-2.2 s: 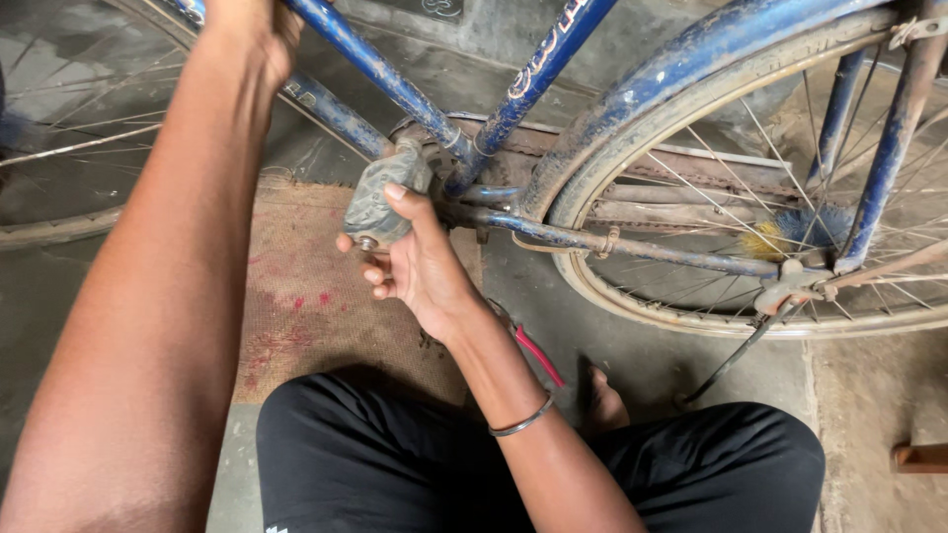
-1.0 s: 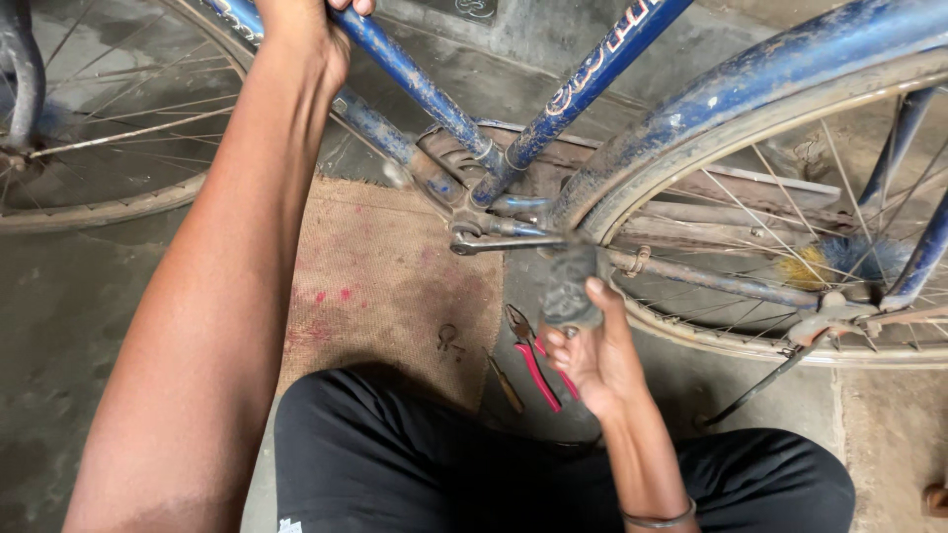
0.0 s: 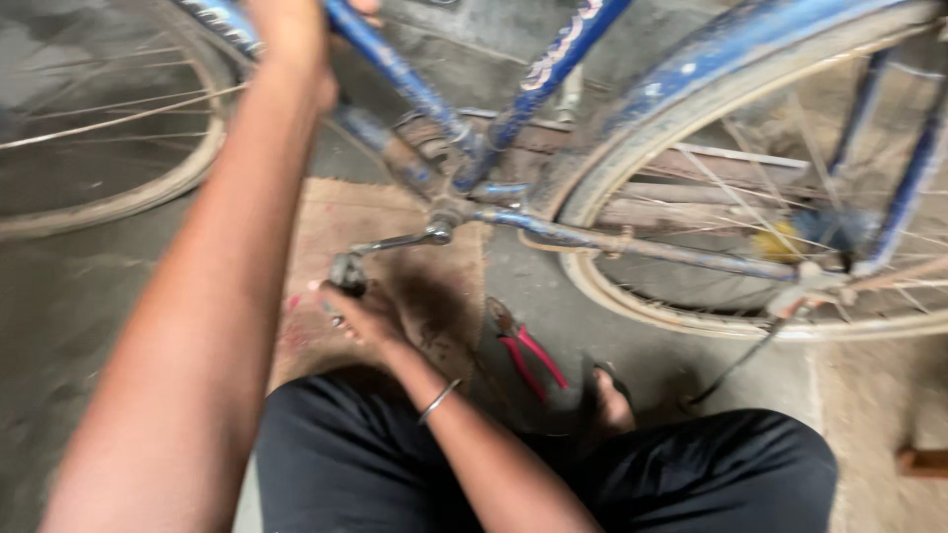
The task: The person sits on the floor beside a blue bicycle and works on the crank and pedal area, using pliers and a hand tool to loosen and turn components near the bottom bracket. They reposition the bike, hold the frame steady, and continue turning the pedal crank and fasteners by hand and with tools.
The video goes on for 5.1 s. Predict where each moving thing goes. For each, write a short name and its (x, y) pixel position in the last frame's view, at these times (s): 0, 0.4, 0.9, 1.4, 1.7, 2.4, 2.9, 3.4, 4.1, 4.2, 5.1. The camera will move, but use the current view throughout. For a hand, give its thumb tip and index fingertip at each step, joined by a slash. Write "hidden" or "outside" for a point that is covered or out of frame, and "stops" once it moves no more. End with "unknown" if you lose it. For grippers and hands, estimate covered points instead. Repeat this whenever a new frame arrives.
yellow-handled screwdriver: (490, 374) (490, 374) (490, 374) (490, 374) (490, 374) (490, 374) (490, 374) (490, 374) (524, 332) (528, 331) (494, 285)
left hand: outside (326, 160)/(329, 174) (444, 230)/(450, 229) (456, 196)/(459, 193) (452, 203)/(456, 199) (425, 345)/(430, 335) (420, 344)/(425, 334) (425, 348)/(430, 337) (432, 359)/(437, 346) (434, 363)/(438, 350) (448, 352)/(456, 347)
right hand: (309, 284)/(330, 308) (426, 308)/(423, 308) (531, 233)/(530, 228) (538, 234)/(539, 229) (531, 236)/(529, 228) (522, 359)/(553, 345) (511, 352)/(515, 351) (531, 345)/(558, 326) (520, 331)/(499, 351) (526, 331)/(509, 344) (511, 300)/(505, 288)

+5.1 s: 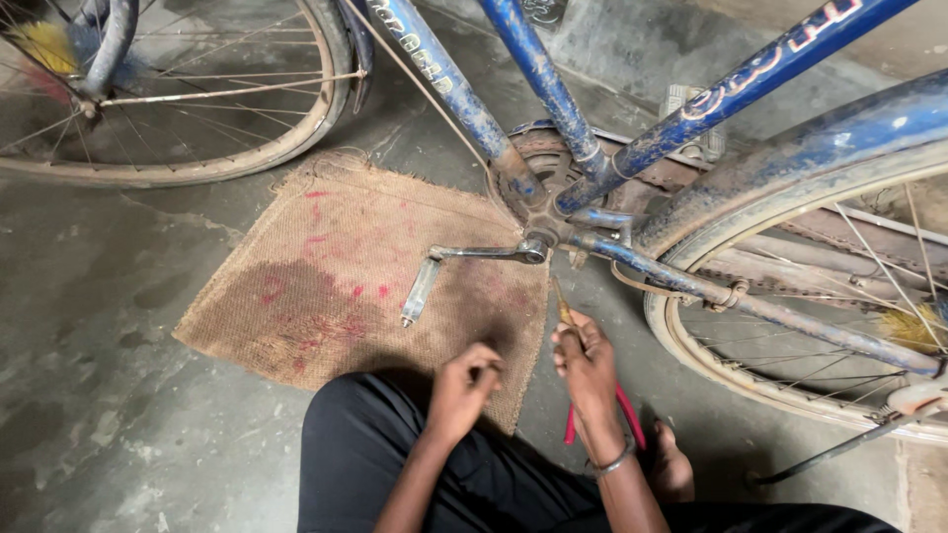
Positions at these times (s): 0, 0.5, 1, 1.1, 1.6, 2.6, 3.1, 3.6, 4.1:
yellow-handled screwdriver: (566, 314) (538, 303) (540, 320) (535, 317) (537, 328) (553, 325) (563, 285) (549, 185) (547, 183)
left hand: (489, 369)/(498, 366) (524, 361)/(529, 364) (516, 365)/(522, 360) (514, 366)/(520, 362) (500, 372)/(506, 367) (511, 374)/(512, 358) (515, 368)/(514, 354) (520, 365)/(520, 353) (523, 363)/(523, 354)
right hand: (566, 329)/(560, 315) (546, 321)/(532, 320) (542, 330)/(530, 354) (541, 333)/(525, 354) (534, 346)/(515, 349) (545, 338)/(534, 352) (553, 292)/(560, 306) (553, 189)/(560, 209) (552, 196)/(559, 193)

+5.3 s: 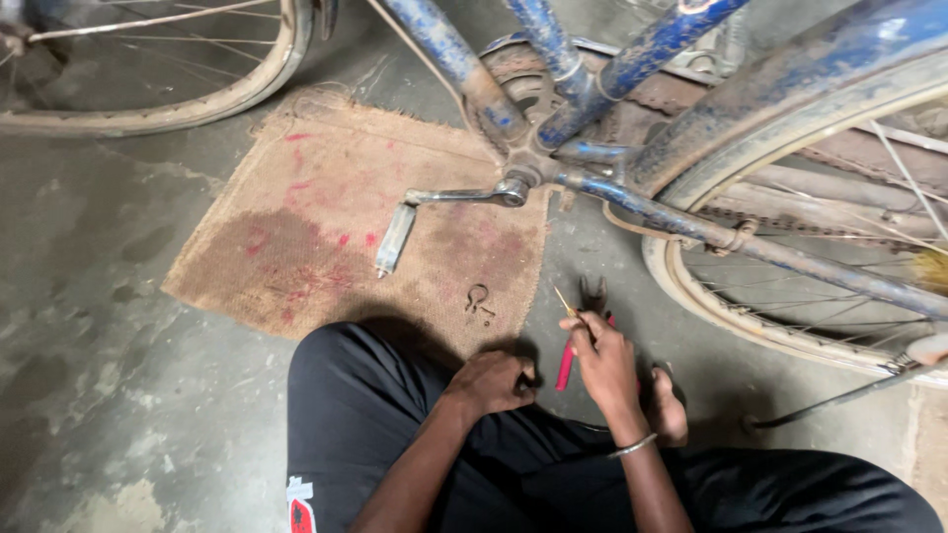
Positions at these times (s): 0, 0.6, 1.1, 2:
yellow-handled screwdriver: (573, 315) (564, 271) (513, 201) (529, 230)
left hand: (531, 399)/(528, 383) (543, 382)/(544, 365) (543, 347)/(531, 340) (531, 337)/(522, 328)
right hand: (578, 320)/(568, 320) (559, 292)/(553, 284) (506, 213)/(512, 215) (531, 237)/(517, 246)

